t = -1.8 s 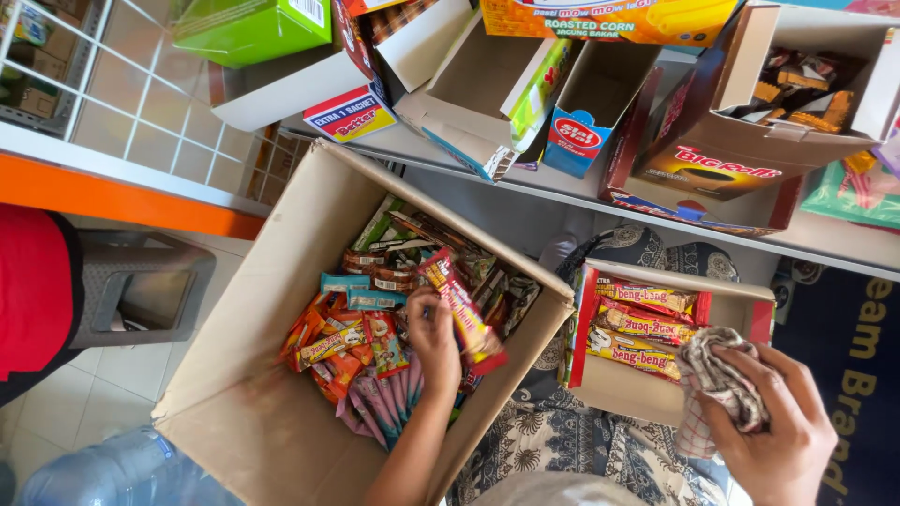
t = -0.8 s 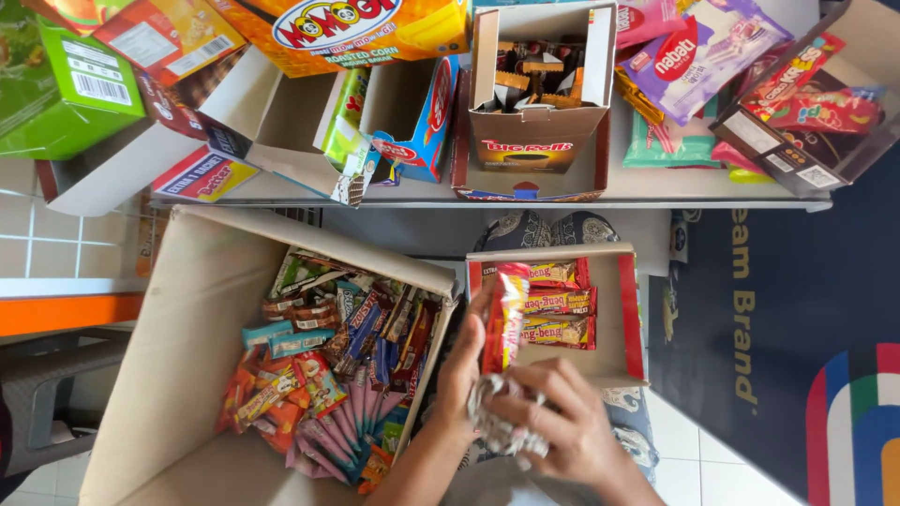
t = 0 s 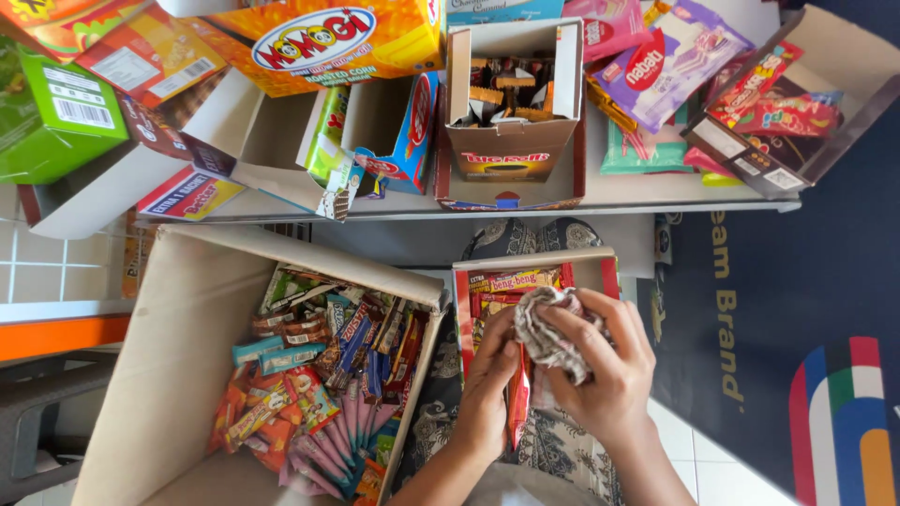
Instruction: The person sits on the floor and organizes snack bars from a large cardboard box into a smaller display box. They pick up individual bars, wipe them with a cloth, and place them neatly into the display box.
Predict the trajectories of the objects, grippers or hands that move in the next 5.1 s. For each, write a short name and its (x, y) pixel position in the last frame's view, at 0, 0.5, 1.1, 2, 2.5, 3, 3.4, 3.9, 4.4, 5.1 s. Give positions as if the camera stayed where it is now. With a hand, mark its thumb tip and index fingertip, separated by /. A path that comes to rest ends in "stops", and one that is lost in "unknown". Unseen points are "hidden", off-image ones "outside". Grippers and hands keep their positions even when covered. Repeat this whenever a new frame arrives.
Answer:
checkered cloth: (554, 335) (552, 357) (545, 352) (528, 405) (549, 340) (577, 312) (534, 401) (516, 404) (559, 351) (649, 351)
red and yellow Beng-Beng bar: (517, 391) (515, 364) (504, 358) (506, 328) (513, 401) (524, 368) (518, 346) (499, 320) (524, 356) (552, 344)
left hand: (511, 345)/(527, 306) (485, 326)/(502, 290) (475, 328)/(497, 306) (484, 316)/(493, 294) (516, 336)/(521, 317) (506, 333)/(514, 312) (504, 333)/(508, 312) (475, 317)/(486, 291) (500, 327)/(514, 307) (529, 348)/(524, 307)
right hand: (549, 361)/(547, 317) (549, 388)/(537, 335) (542, 375)/(534, 331) (536, 426)/(527, 387) (550, 361)/(548, 312) (564, 333)/(569, 290) (537, 423)/(530, 380) (526, 425)/(515, 381) (569, 375)/(567, 329) (639, 357)/(650, 319)

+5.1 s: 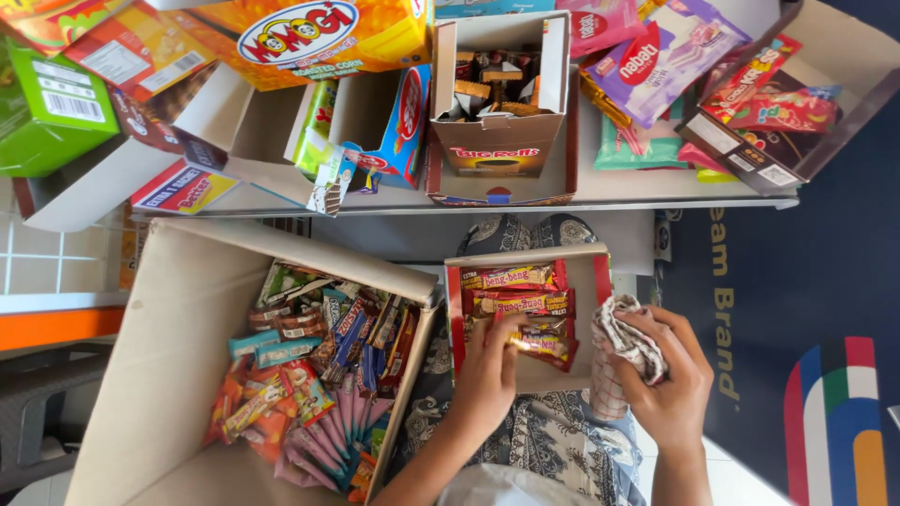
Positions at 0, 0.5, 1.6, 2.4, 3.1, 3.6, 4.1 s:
checkered cloth: (626, 349) (635, 352) (507, 364) (484, 365) (429, 420) (532, 328) (530, 343)
red and yellow Beng-Beng bar: (534, 344) (539, 354) (515, 357) (515, 357) (515, 357) hidden hidden
red and yellow Beng-Beng bar: hidden hidden hidden hidden (408, 364) (479, 371) (481, 372)
left hand: (511, 349)/(506, 309) (507, 362)/(517, 349) (290, 372)/(284, 351) (395, 339)/(392, 335) (387, 386)/(404, 335) (468, 369)/(499, 344) (469, 355)/(491, 310)
right hand: (616, 355)/(625, 317) (621, 350)/(637, 321) (505, 368)/(500, 330) (487, 372)/(474, 333) (424, 438)/(417, 389) (524, 340)/(533, 298) (527, 362)/(527, 312)

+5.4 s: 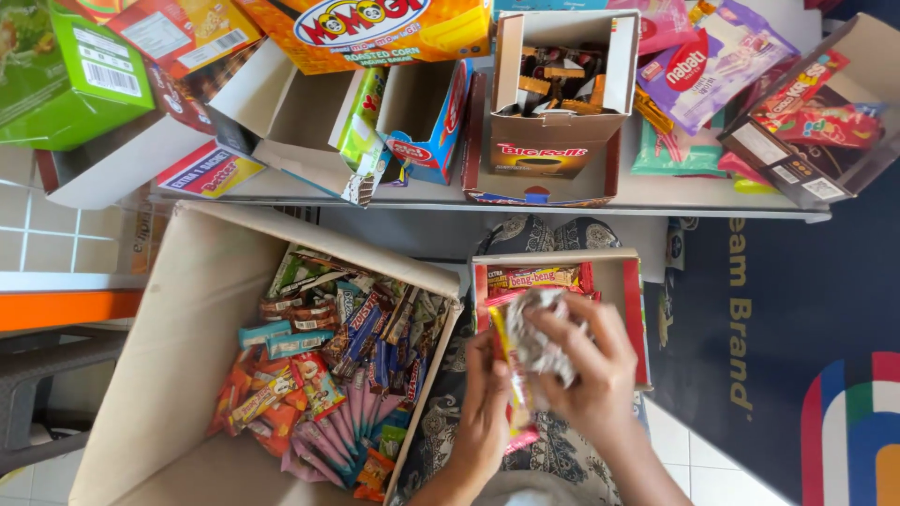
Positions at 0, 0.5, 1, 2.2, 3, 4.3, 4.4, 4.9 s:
checkered cloth: (540, 337) (590, 334) (555, 369) (571, 356) (555, 403) (520, 401) (514, 414) (536, 404)
red and yellow Beng-Beng bar: (512, 377) (536, 372) (523, 365) (532, 360) (520, 321) (500, 323) (498, 328) (508, 328)
left hand: (501, 364)/(515, 339) (519, 354)/(537, 341) (501, 333)/(515, 311) (523, 329)/(534, 297) (500, 312)/(519, 284) (477, 321)/(491, 288) (469, 321)/(483, 289) (483, 324)/(493, 289)
right hand: (542, 359)/(538, 312) (582, 352)/(589, 309) (557, 389)/(552, 344) (567, 373)/(571, 327) (556, 429)/(550, 375) (533, 426)/(525, 383) (523, 445)/(507, 400) (540, 428)/(532, 388)

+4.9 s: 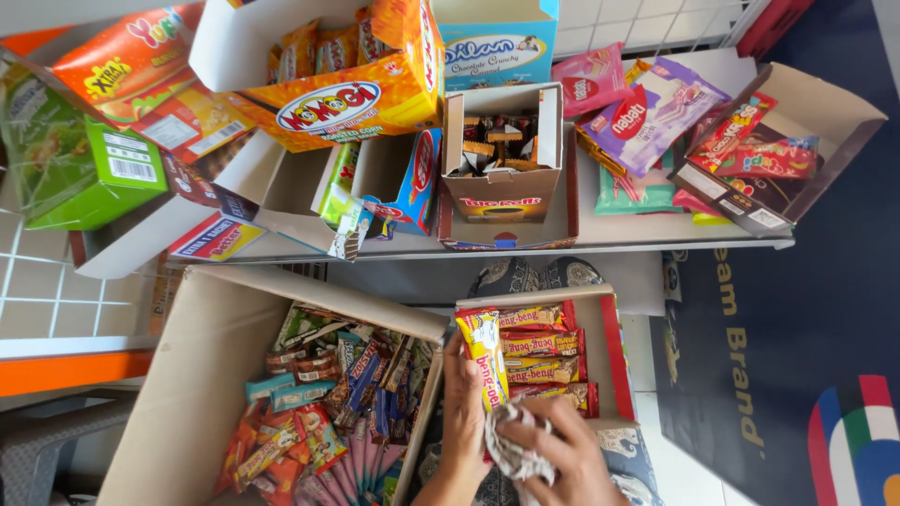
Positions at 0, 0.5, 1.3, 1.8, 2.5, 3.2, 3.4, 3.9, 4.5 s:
checkered cloth: (517, 443) (543, 413) (519, 436) (519, 455) (532, 439) (575, 384) (533, 432) (718, 420) (634, 414)
red and yellow Beng-Beng bar: (487, 368) (514, 397) (497, 381) (493, 381) (482, 402) (521, 406) (510, 359) (535, 322) (524, 314)
left hand: (460, 365)/(473, 332) (492, 366)/(511, 347) (481, 378)/(475, 346) (478, 369)/(471, 339) (454, 371)/(454, 348) (512, 388)/(530, 377) (491, 344)/(506, 325) (522, 321)/(537, 312) (517, 331)/(536, 306)
right hand: (525, 468)/(511, 426) (545, 431)/(538, 385) (524, 468)/(515, 424) (534, 476)/(518, 434) (522, 464)/(515, 425) (560, 390)/(572, 363) (543, 455)/(534, 415) (706, 402)/(734, 387) (622, 405)/(638, 377)

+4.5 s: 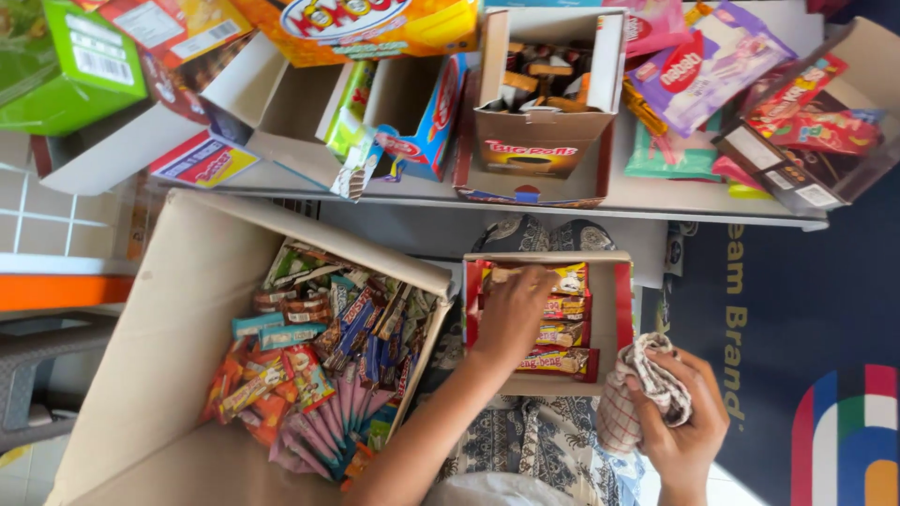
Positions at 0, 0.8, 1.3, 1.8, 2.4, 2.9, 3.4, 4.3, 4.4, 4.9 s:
checkered cloth: (644, 391) (447, 396) (457, 391) (446, 389) (451, 393) (448, 373) (549, 329) (531, 351) (530, 351) (522, 354)
long red Roma biscuit packet: (308, 377) (308, 377) (308, 377) (303, 383) (205, 388) (341, 346) (306, 328) (284, 325) stops
blue Blastoz bar: hidden (340, 339) (340, 339) (340, 339) (340, 339) (340, 339) (340, 339) (351, 329) (339, 330) (314, 324)
blue Blastoz bar: (349, 315) (349, 315) (349, 315) (349, 315) (349, 315) (349, 315) (349, 315) (342, 322) (330, 317) (310, 313)
left hand: (526, 297)/(549, 273) (202, 401)/(187, 381) (269, 399)/(255, 384) (323, 393)/(292, 401) (211, 428)/(205, 425) (341, 392)/(338, 379) (314, 368)/(301, 344) (367, 357)/(365, 338) (345, 358)/(343, 337) (337, 342)/(312, 326)
right hand: (632, 380)/(653, 355) (463, 418)/(415, 362) (464, 407)/(427, 361) (454, 410)/(418, 362) (458, 411)/(422, 365) (453, 387)/(420, 339) (545, 331)/(535, 292) (523, 351)/(515, 304) (525, 350)/(515, 304) (519, 354)/(505, 307)

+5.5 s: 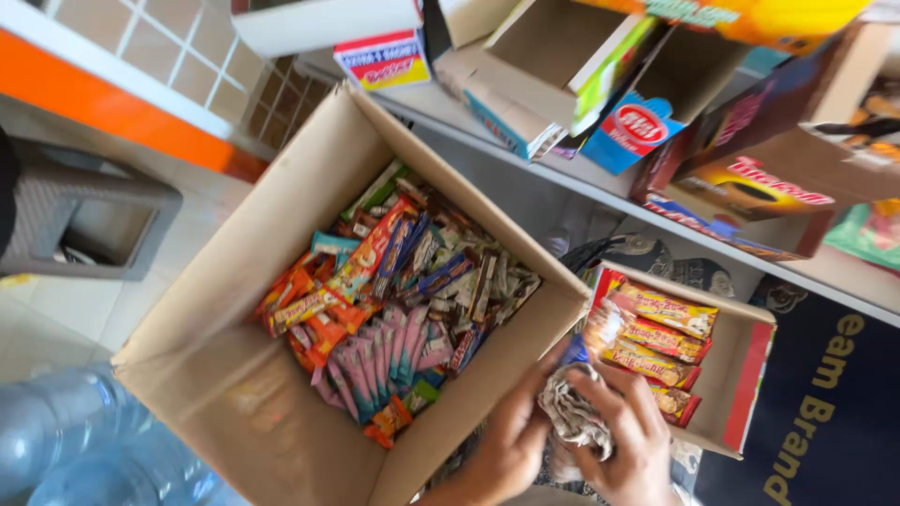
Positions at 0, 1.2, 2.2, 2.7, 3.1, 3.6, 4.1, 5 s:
checkered cloth: (574, 415) (700, 409) (659, 435) (859, 241) (898, 227) outside outside outside
blue Blastoz bar: (588, 349) (695, 356) (660, 345) (667, 355) (644, 347) (615, 323) (627, 330) (715, 278)
brown Big Rolls box: (802, 134) (802, 134) (802, 134) (811, 119) (849, 112) outside outside outside
left hand: (550, 395)/(545, 337) (628, 362)/(647, 326) (615, 324)/(611, 277) (629, 348)/(619, 291) (622, 359)/(604, 296) (607, 346)/(581, 269) (623, 342)/(603, 285) (701, 315)/(683, 244)
right hand: (583, 424)/(595, 369) (695, 417)/(720, 369) (639, 436)/(651, 396) (847, 210)/outside (889, 186)/outside outside outside outside

